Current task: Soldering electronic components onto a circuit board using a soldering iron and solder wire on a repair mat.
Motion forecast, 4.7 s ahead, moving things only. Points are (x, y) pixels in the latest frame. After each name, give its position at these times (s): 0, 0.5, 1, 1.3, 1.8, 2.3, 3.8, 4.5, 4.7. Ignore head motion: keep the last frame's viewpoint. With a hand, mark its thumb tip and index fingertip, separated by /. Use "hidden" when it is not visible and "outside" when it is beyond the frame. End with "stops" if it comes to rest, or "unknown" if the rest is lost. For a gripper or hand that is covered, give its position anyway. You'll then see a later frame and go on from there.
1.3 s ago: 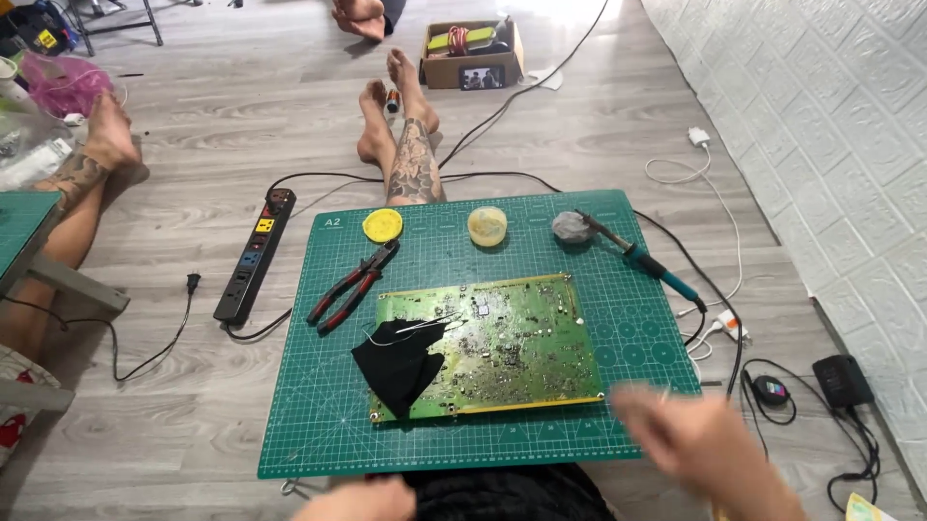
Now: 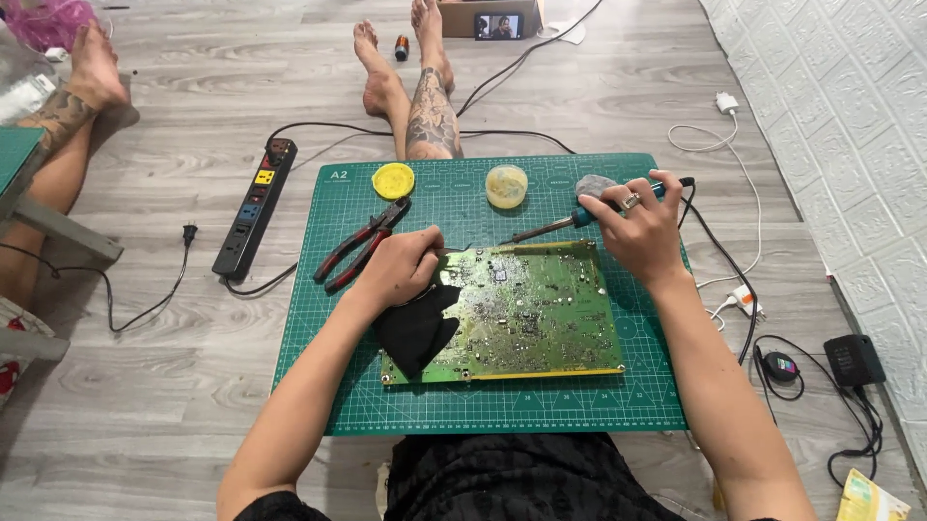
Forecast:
teal-handled soldering iron: (582, 217) (559, 226) stops
left hand: (434, 252)/(438, 253) (442, 242)/(445, 242) (444, 244)/(451, 237) (445, 245)/(452, 236) (446, 245)/(454, 240) stops
right hand: (603, 197)/(586, 202) (583, 209)/(565, 211) (579, 215)/(562, 216) (579, 214)/(561, 215) (583, 212)/(565, 215) stops

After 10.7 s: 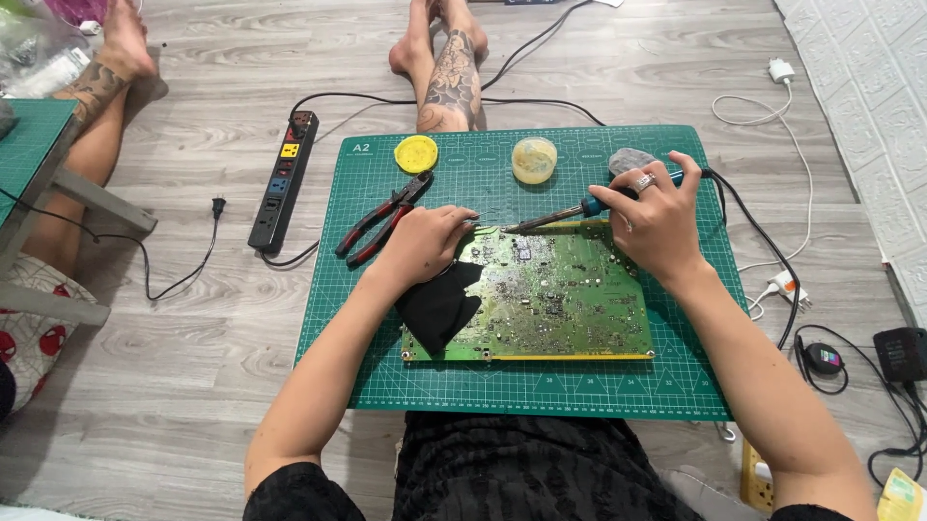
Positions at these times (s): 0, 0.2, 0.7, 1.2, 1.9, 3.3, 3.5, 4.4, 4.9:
teal-handled soldering iron: (592, 205) (593, 205) (593, 203) (591, 204) (591, 205) (600, 208) (602, 206) (615, 206) (613, 207)
right hand: (618, 196)/(595, 193) (618, 196)/(596, 193) (619, 195)/(596, 192) (618, 196)/(595, 192) (618, 197)/(597, 190) (624, 208)/(601, 195) (629, 203)/(603, 193) (643, 201)/(613, 195) (646, 205)/(614, 199)

